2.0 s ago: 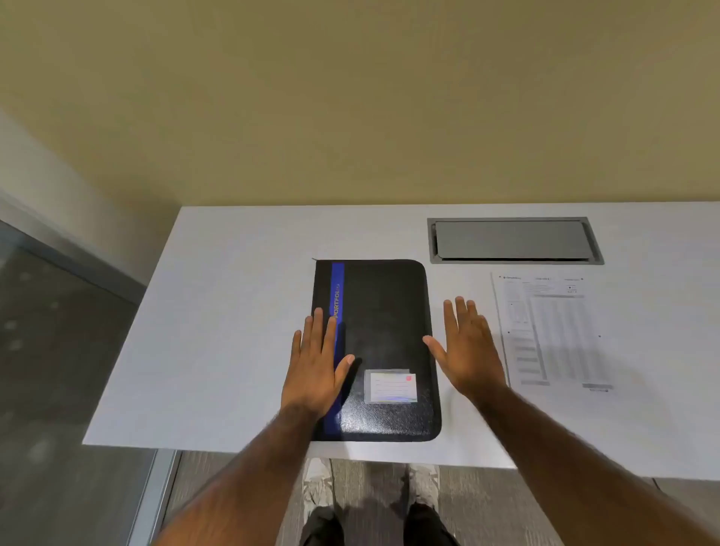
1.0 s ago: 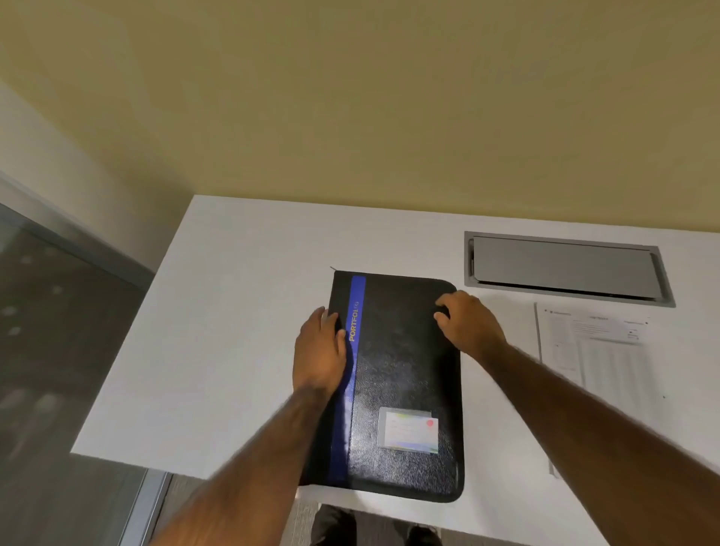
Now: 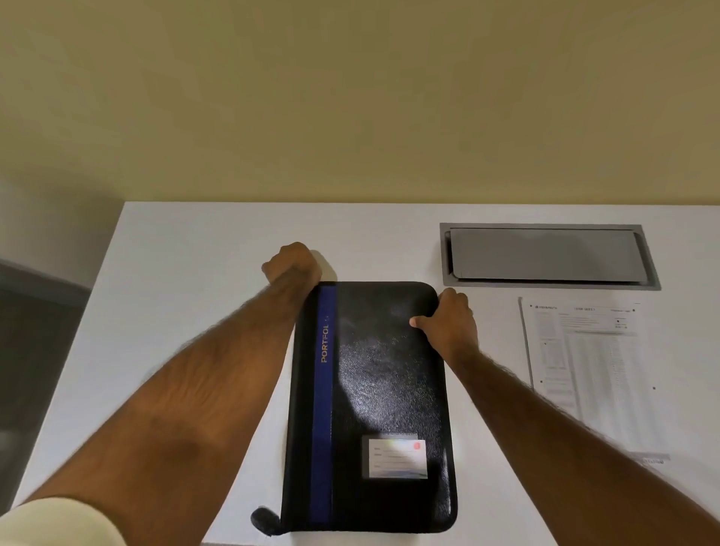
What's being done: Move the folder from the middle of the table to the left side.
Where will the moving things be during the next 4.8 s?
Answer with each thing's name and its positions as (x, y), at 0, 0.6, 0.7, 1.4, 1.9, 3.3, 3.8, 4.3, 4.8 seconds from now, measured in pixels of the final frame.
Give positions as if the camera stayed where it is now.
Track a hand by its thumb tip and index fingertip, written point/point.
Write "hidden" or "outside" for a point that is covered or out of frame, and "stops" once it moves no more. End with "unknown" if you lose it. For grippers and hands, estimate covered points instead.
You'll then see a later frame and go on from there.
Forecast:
left hand: (304, 271)/(298, 266) (320, 267)/(311, 262) (317, 267)/(307, 263) (317, 268)/(313, 265) (317, 272)/(310, 262) (410, 284)/(407, 277) (407, 266)/(408, 260) (433, 306)/(414, 266) (410, 516)/(357, 434)
right hand: (411, 320)/(438, 302) (422, 318)/(444, 299) (425, 317)/(443, 300) (427, 316)/(432, 298) (424, 316)/(430, 298) (439, 295)/(425, 287) (457, 324)/(447, 325) (464, 377)/(454, 371) (461, 382)/(457, 366)

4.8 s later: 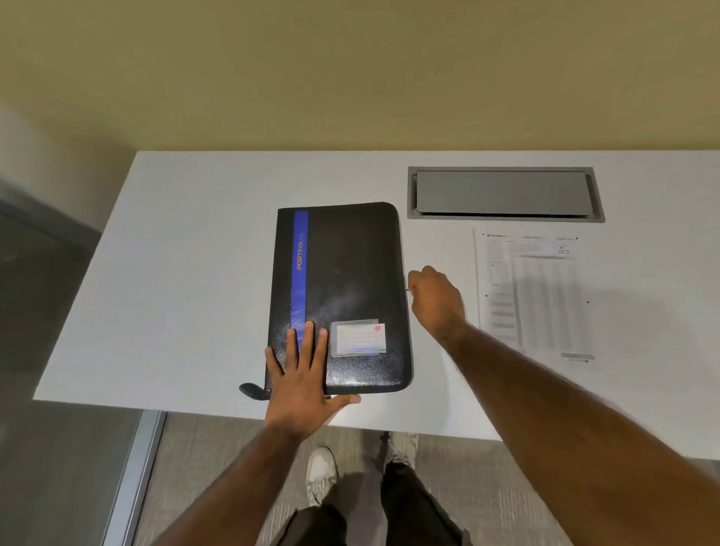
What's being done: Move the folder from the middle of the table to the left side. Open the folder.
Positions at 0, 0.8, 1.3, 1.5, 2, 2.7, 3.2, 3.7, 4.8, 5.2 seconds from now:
black zip portfolio folder with blue stripe: (340, 295) (338, 295) (334, 298) (334, 296) (336, 298) (326, 301) (278, 315) (260, 300) stops
left hand: (360, 393)/(321, 333) (358, 398)/(319, 334) (341, 404)/(325, 403) (357, 400)/(340, 406) (324, 403)/(320, 408) (239, 414)/(228, 415) (248, 394)/(215, 349) (124, 364)/(118, 353) (338, 340)/(322, 301) (490, 345)/(490, 284)
right hand: (414, 295)/(413, 282) (387, 410)/(381, 408) (410, 374)/(405, 378) (397, 368)/(400, 372) (397, 376)/(398, 373) (385, 373)/(389, 374) (196, 368)/(206, 360) (316, 357)/(339, 321) (425, 320)/(431, 296) (564, 268)/(569, 240)

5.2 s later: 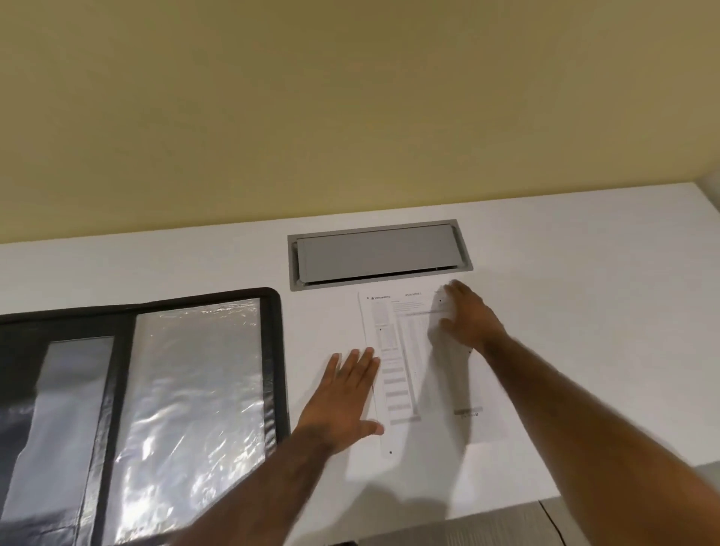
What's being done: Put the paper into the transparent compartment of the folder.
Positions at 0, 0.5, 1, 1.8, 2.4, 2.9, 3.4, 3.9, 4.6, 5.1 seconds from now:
black zip portfolio folder with blue stripe: (115, 422) (115, 422) (115, 422) (115, 422) (115, 422) (115, 422) (115, 422) (115, 422) (111, 421) (99, 420)
stack of printed paper sheets: (425, 366) (429, 363) (431, 360) (450, 316) (450, 328) (452, 329) (310, 328) (233, 262) (194, 200) (147, 229)
left hand: (385, 421)/(376, 354) (388, 420)/(376, 353) (400, 406)/(369, 341) (407, 323)/(401, 306) (411, 327)/(405, 311) (410, 332)/(412, 318) (275, 311)/(274, 296) (158, 319)/(169, 315) (181, 323)/(189, 319) (198, 318)/(199, 311)
right hand: (444, 322)/(445, 293) (441, 294)/(448, 282) (475, 368)/(467, 364) (487, 346)/(486, 320) (490, 346)/(486, 320) (480, 354)/(474, 329) (363, 331)/(353, 325) (283, 262)/(271, 258) (245, 204)/(245, 207) (196, 218)/(206, 219)

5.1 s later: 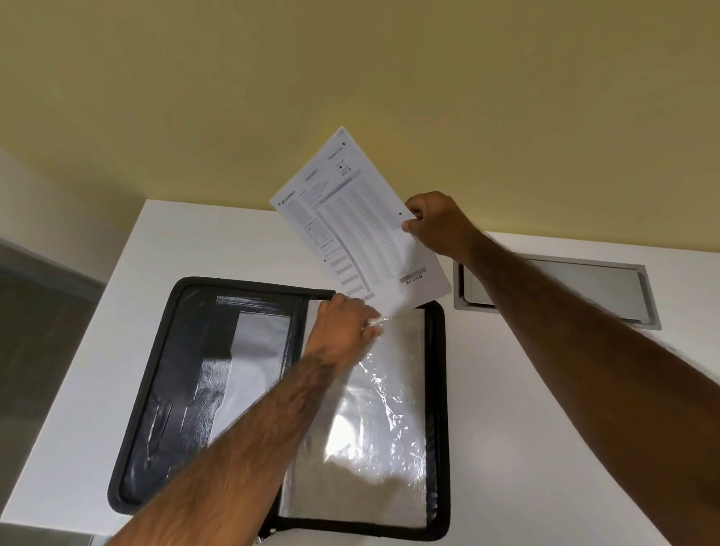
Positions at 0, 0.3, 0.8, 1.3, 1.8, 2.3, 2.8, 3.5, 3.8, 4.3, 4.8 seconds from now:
stack of printed paper sheets: (358, 229) (345, 237) (346, 244) (351, 252) (362, 287) (366, 297) (366, 298) (362, 357) (361, 388) (362, 412) (360, 418)
left hand: (383, 324)/(380, 315) (392, 312)/(397, 316) (417, 310)/(415, 304) (425, 298)/(423, 297) (391, 281)/(394, 284) (368, 247)/(360, 234) (385, 239)/(373, 227) (383, 255)/(362, 279) (380, 283)/(356, 308) (375, 323)/(366, 310) (186, 432)/(154, 426)
right hand: (407, 226)/(412, 228) (392, 237)/(400, 240) (390, 242)/(389, 247) (398, 253)/(406, 257) (406, 293)/(406, 291) (419, 303)/(415, 302) (425, 320)/(421, 317) (422, 319)/(415, 312) (422, 320)/(414, 314) (421, 319)/(414, 312) (429, 365)/(417, 366)

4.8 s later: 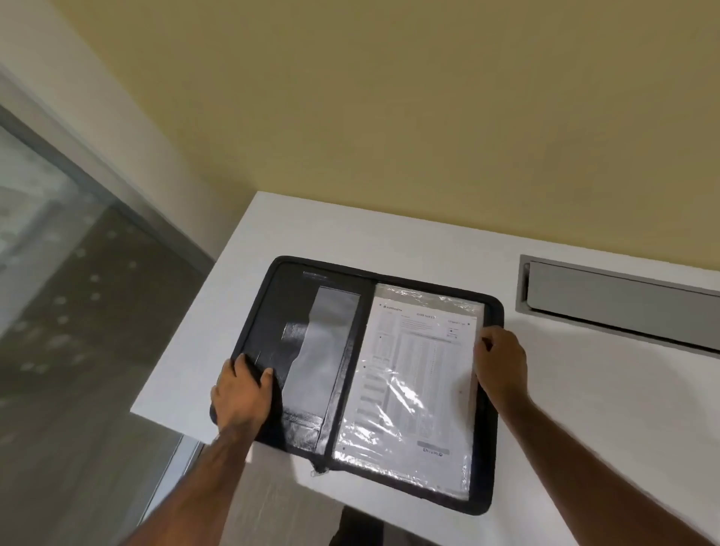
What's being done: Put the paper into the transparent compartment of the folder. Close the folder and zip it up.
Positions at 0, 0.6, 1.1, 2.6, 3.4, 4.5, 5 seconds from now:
black zip portfolio folder with blue stripe: (351, 369) (351, 368) (306, 400) (428, 395) (425, 391) (425, 397) (430, 401)
left hand: (266, 372)/(242, 363) (202, 336)/(220, 359) (173, 356)/(251, 342) (307, 465)/(328, 439) (315, 479)/(327, 480) (311, 462)/(319, 463) (460, 535)/(443, 451)
right hand: (482, 352)/(470, 351) (374, 386)/(381, 377) (280, 372)/(309, 345) (457, 491)/(472, 468) (326, 483)/(325, 496) (499, 525)/(496, 533) (494, 509)/(495, 515)

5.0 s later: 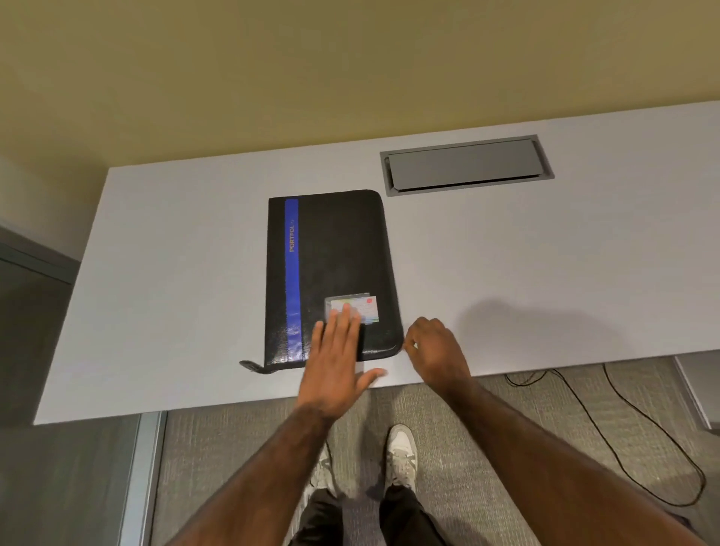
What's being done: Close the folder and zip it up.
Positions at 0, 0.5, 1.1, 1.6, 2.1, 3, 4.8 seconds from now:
left hand: (385, 363)/(354, 311) (397, 348)/(378, 313) (389, 348)/(383, 320) (390, 362)/(384, 333) (374, 307)/(374, 300) (392, 207)/(392, 193) (264, 204)/(265, 215)
right hand: (407, 338)/(410, 344) (407, 339)/(409, 343) (397, 279)/(401, 273) (394, 220)/(397, 209) (397, 234)/(394, 243) (390, 238)/(391, 238) (392, 238)/(388, 236)

